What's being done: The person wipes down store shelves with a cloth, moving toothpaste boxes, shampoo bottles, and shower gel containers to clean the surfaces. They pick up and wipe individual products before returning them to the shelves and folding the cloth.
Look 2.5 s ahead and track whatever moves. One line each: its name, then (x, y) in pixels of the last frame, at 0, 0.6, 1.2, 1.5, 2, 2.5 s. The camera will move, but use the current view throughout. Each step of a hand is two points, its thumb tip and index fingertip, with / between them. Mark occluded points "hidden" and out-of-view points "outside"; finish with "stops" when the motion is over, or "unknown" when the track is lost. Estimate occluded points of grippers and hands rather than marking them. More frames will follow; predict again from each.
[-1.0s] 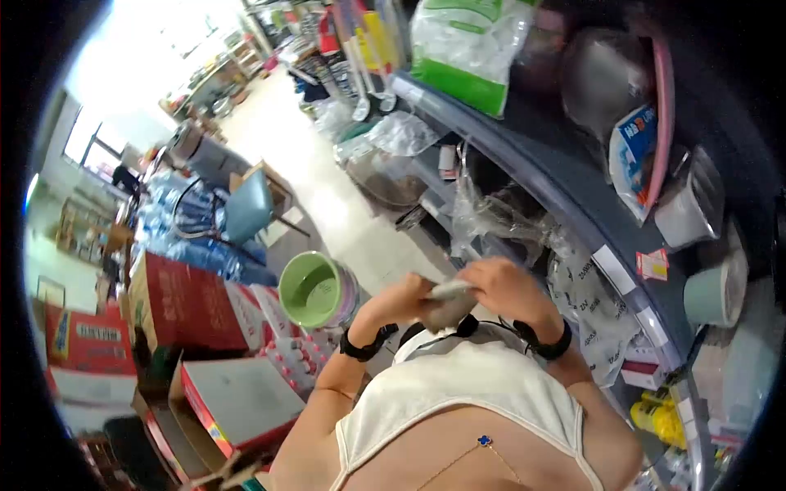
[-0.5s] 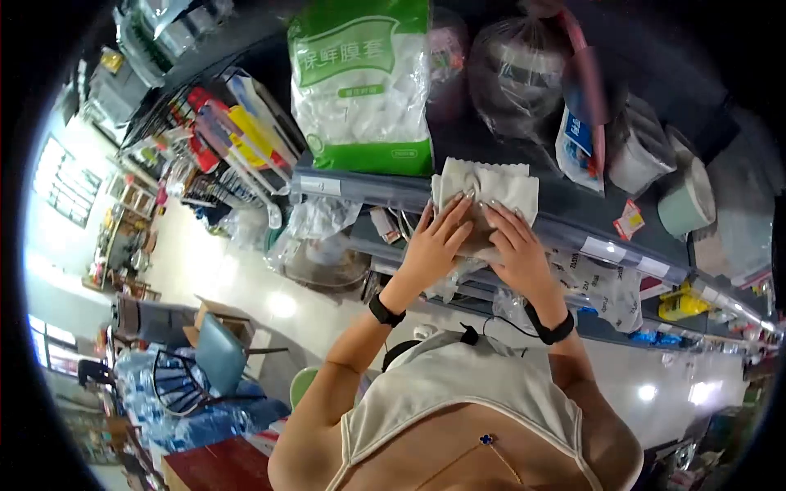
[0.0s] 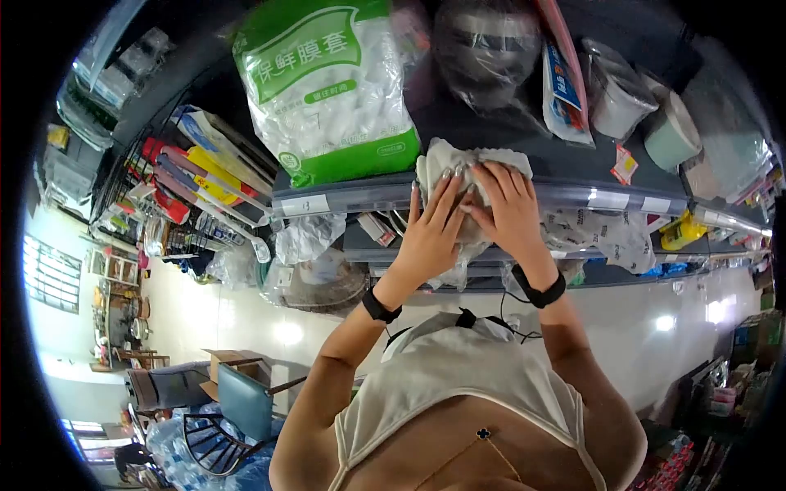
white cleaning cloth: (472, 190) (575, 175) (498, 167) (557, 176) (630, 189) (684, 189)
left hand: (451, 233)/(467, 198) (563, 216)/(577, 175) (502, 209)/(489, 170) (557, 231)/(549, 192) (619, 230)/(629, 207) (678, 216)/(693, 197)
right hand: (474, 204)/(478, 169) (584, 186)/(588, 172) (502, 195)/(509, 171) (565, 223)/(571, 190) (642, 229)/(646, 203) (687, 215)/(694, 192)

